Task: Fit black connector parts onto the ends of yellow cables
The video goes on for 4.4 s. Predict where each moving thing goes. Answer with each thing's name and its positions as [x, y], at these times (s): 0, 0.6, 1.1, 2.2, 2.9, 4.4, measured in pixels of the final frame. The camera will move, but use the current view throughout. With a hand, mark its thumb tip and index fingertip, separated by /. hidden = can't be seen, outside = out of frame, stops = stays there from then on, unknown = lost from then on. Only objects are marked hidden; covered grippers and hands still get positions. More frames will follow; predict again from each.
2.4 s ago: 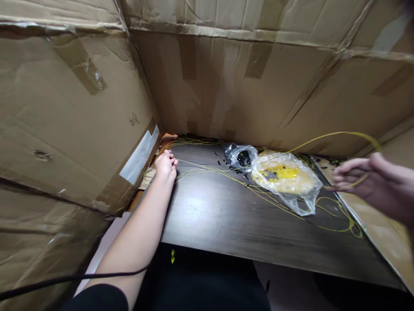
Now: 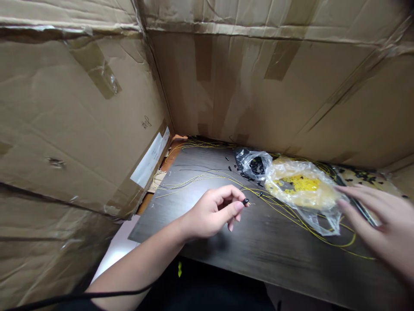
yellow cable: [265, 200] [233, 185] [237, 191] [186, 198] stops
small black connector: [246, 201] [241, 207] [259, 197] hidden hidden hidden
left hand: [246, 205]/[242, 207] [240, 213]/[239, 214] [229, 204]/[228, 207] [173, 215]/[172, 197] [161, 184]/[165, 179] [170, 190]/[176, 185]
right hand: [344, 208]/[336, 191] [245, 212]/[239, 205] [261, 196]/[259, 195] [187, 186]/[188, 184] [199, 181]/[199, 181] [199, 171]/[199, 172]

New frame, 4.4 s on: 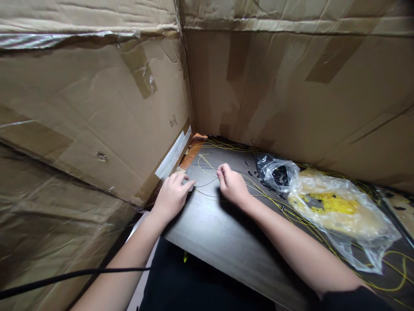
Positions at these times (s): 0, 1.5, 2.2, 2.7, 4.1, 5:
yellow cable: [207, 195] [212, 195] [221, 184] [227, 204] [224, 224] [224, 226]
left hand: [190, 187]/[195, 183] [200, 216]/[200, 196] [209, 214]/[211, 200] [214, 194]/[213, 196] [215, 229]/[205, 211] [209, 235]/[205, 231]
right hand: [219, 173]/[219, 173] [218, 194]/[217, 192] [221, 186]/[220, 185] [230, 206]/[230, 209] [230, 222]/[229, 221] [231, 221]/[229, 221]

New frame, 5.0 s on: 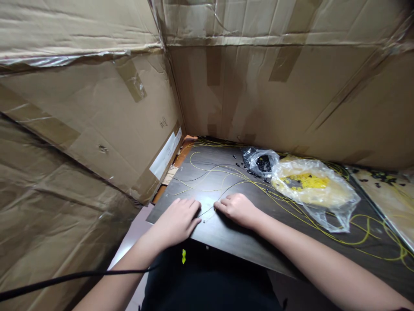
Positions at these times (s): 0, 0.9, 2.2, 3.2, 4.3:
yellow cable: [212, 206] [212, 206] [238, 189] [227, 175] [246, 193]
left hand: [201, 219]/[198, 217] [197, 204]/[199, 207] [237, 190]/[245, 188] [223, 149]/[225, 160] [218, 160]/[220, 168]
right hand: [221, 207]/[221, 208] [218, 207]/[214, 206] [229, 190]/[234, 204] [221, 189]/[221, 184] [261, 188]/[261, 197]

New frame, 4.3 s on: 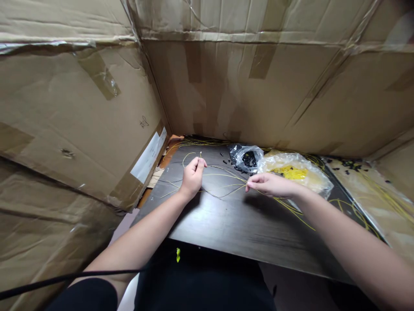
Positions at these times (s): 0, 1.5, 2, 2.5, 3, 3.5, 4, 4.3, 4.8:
yellow cable: [233, 191] [284, 194] [295, 203] [263, 207] stops
yellow cable: hidden [304, 224] [304, 224] [304, 224] [284, 202] [285, 202] [272, 197] [266, 196] [251, 196]
left hand: [203, 159]/[206, 168] [236, 187]/[223, 185] [236, 188]/[221, 183] [229, 184]/[217, 187] [211, 179]/[198, 187] [208, 178]/[197, 187] [210, 182]/[203, 185] [213, 189]/[216, 180] [230, 203]/[232, 198]

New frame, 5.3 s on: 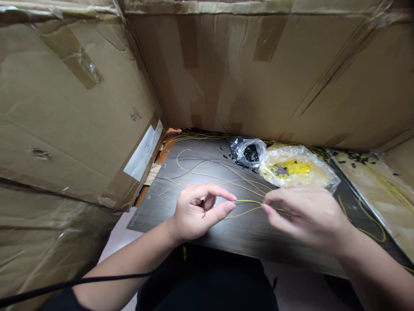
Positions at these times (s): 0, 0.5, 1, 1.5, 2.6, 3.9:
yellow cable: [249, 211] [249, 211] [249, 211] [229, 235] [246, 188] [252, 182]
yellow cable: [256, 202] [252, 170] [207, 172] hidden hidden hidden
left hand: [234, 206]/[234, 202] [206, 197]/[203, 192] [188, 195]/[181, 203] [196, 193]/[197, 196] [245, 193]/[242, 207] [197, 119]/[199, 127]
right hand: [267, 205]/[267, 207] [255, 171]/[255, 172] [195, 167]/[196, 166] [204, 181]/[205, 188] [246, 190]/[245, 190] [283, 193]/[291, 209]

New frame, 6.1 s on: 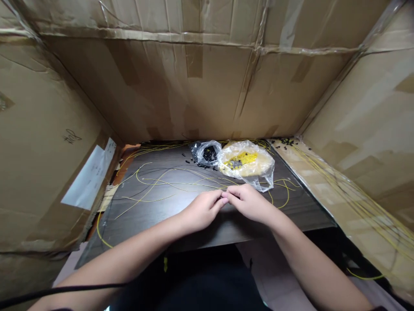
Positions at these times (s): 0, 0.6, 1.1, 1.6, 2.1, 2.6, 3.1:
yellow cable: [224, 196] [206, 185] [205, 185] [207, 188] [202, 187] stops
yellow cable: hidden [287, 185] [293, 179] [230, 176] [211, 178] [211, 181] [207, 183]
left hand: [230, 200]/[230, 207] [205, 181]/[205, 189] [203, 179]/[204, 188] [207, 184]/[208, 191] [202, 184]/[203, 190] [200, 182]/[204, 177] [200, 180]/[201, 183]
right hand: [223, 195]/[230, 205] [288, 183]/[288, 181] [298, 180]/[299, 181] [240, 177]/[236, 173] [206, 182]/[206, 183] [204, 185]/[207, 192] [202, 186]/[205, 195]

